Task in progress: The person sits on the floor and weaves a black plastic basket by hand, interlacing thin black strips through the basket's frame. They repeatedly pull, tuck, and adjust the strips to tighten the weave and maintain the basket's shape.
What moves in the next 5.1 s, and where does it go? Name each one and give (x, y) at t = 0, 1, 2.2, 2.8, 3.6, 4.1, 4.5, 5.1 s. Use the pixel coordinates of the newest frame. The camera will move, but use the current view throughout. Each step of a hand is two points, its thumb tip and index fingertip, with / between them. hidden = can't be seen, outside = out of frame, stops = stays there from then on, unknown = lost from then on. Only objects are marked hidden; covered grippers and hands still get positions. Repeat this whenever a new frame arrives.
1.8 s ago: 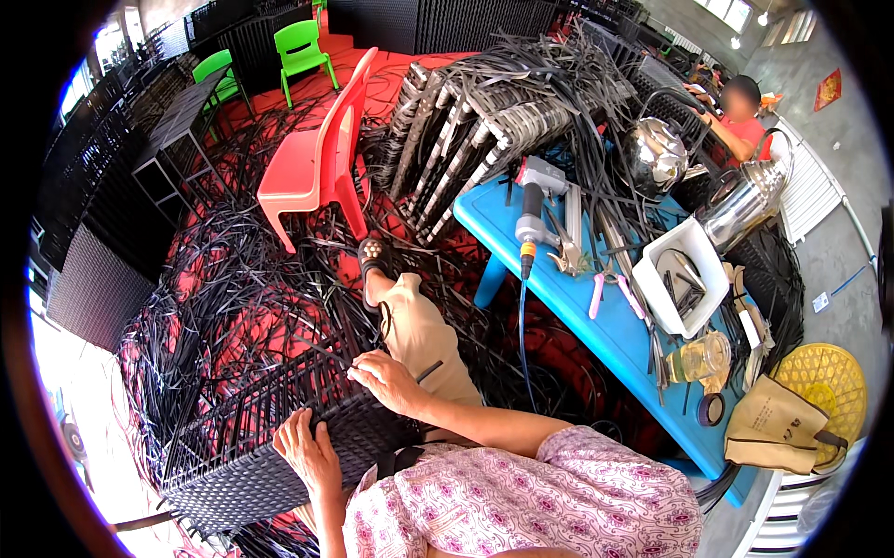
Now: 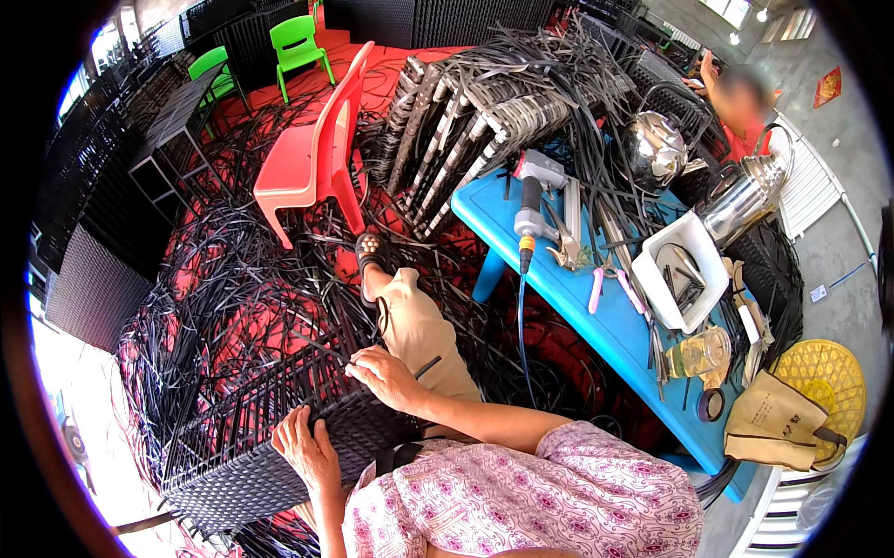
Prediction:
black woven plastic basket: hidden (269, 443) (271, 443) (269, 452) (289, 438) (285, 439) (289, 433) (290, 431)
thin black plastic strip: hidden (342, 362) (344, 364) (411, 327) (525, 259) (376, 346) (383, 353) (380, 361)

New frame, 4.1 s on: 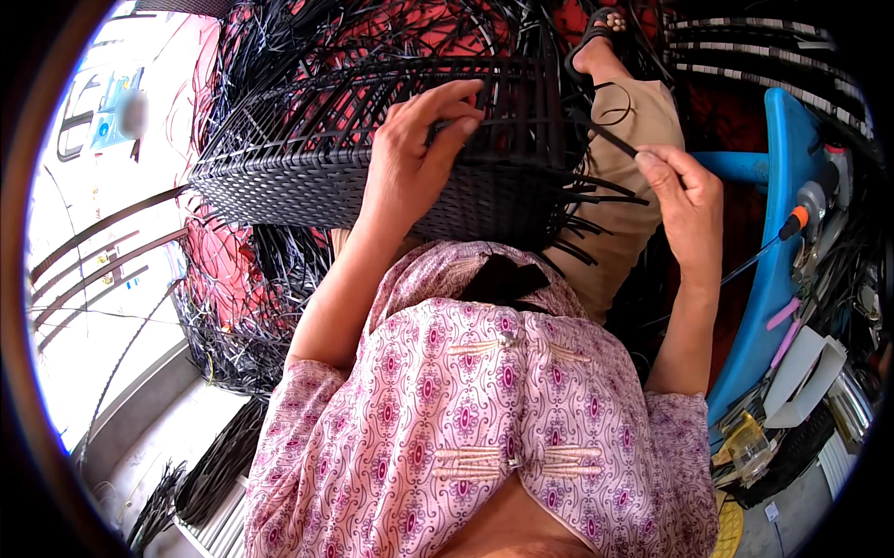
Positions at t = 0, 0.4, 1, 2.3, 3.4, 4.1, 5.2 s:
thin black plastic strip: (609, 137) (597, 146) (584, 152) (575, 148) (558, 147) (573, 150) (572, 148)
left hand: (469, 122)/(477, 91) (530, 125)/(561, 100) (530, 129)/(561, 100) (534, 132)/(544, 126) (511, 139)/(521, 121) (483, 132)/(488, 124) (462, 129)/(465, 114)
right hand: (647, 158)/(646, 159) (627, 156)/(620, 144) (610, 164)/(605, 153) (607, 150)/(602, 144) (582, 152)/(577, 147) (612, 155)/(608, 152) (615, 158)/(612, 157)

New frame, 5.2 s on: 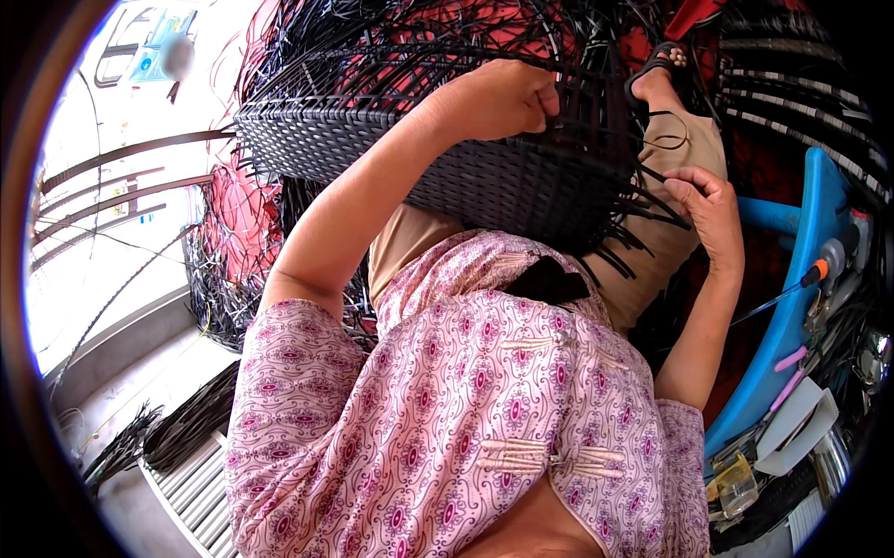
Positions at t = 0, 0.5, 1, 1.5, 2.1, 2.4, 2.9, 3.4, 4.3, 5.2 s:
black woven plastic basket: (453, 148) (448, 150) (442, 143) (436, 142) (433, 145) (435, 149) (437, 145) (429, 140) stops
thin black plastic strip: (636, 165) (629, 162) (622, 157) (631, 160) (629, 159) (629, 160) (625, 160) stops
left hand: (539, 122)/(543, 109) (515, 119)/(525, 111) (493, 114)/(511, 99) (469, 102)/(483, 89) (471, 106)/(482, 99) (472, 108)/(483, 99) (458, 106)/(469, 96) (441, 101)/(449, 89) (437, 103)/(444, 92) (423, 98)/(431, 90)
right hand: (670, 183)/(667, 181) (663, 172)/(658, 170) (645, 165)/(640, 162) (670, 174)/(667, 173) (670, 172)/(669, 171) (670, 171)/(668, 168) (656, 168)/(654, 165) (652, 166)/(648, 161) (656, 163)/(654, 161) (642, 156)/(639, 154)

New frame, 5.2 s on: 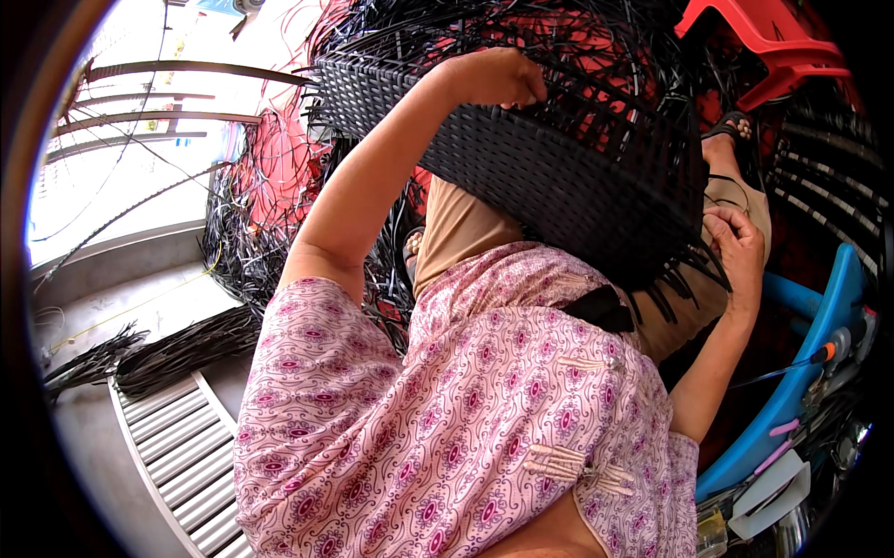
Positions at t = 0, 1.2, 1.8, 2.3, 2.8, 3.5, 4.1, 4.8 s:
left hand: (529, 103)/(536, 98) (493, 71)/(504, 68) (486, 78)/(491, 73) (463, 78)/(466, 75) (452, 73)/(463, 68) (437, 70)/(439, 67) (429, 62)/(437, 56) (420, 63)/(423, 61)
right hand: (709, 216)/(706, 213) (719, 225)/(715, 223) (713, 219)/(709, 217) (730, 234)/(727, 232) (719, 225)/(716, 221) (730, 230)/(726, 231) (721, 221)/(717, 220) (732, 233)/(728, 235)

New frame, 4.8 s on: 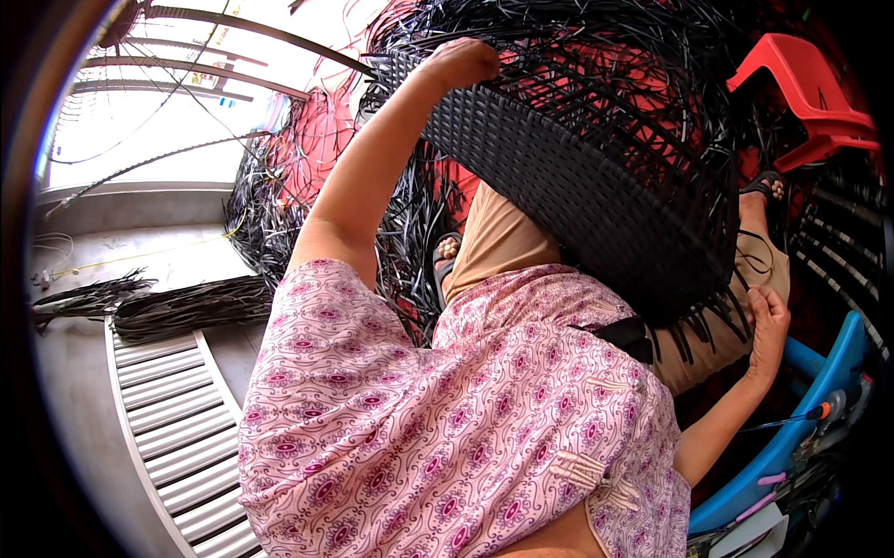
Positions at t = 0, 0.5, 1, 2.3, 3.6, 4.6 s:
left hand: (492, 74)/(494, 72) (484, 63)/(486, 60) (478, 67)/(491, 60) (446, 58)/(457, 53) (435, 51)/(447, 46) (428, 54)/(423, 49)
right hand: (754, 288)/(750, 289) (751, 278)/(747, 279) (745, 274)/(742, 272) (746, 274)/(742, 277) (747, 273)/(743, 274) (750, 282)/(748, 283)

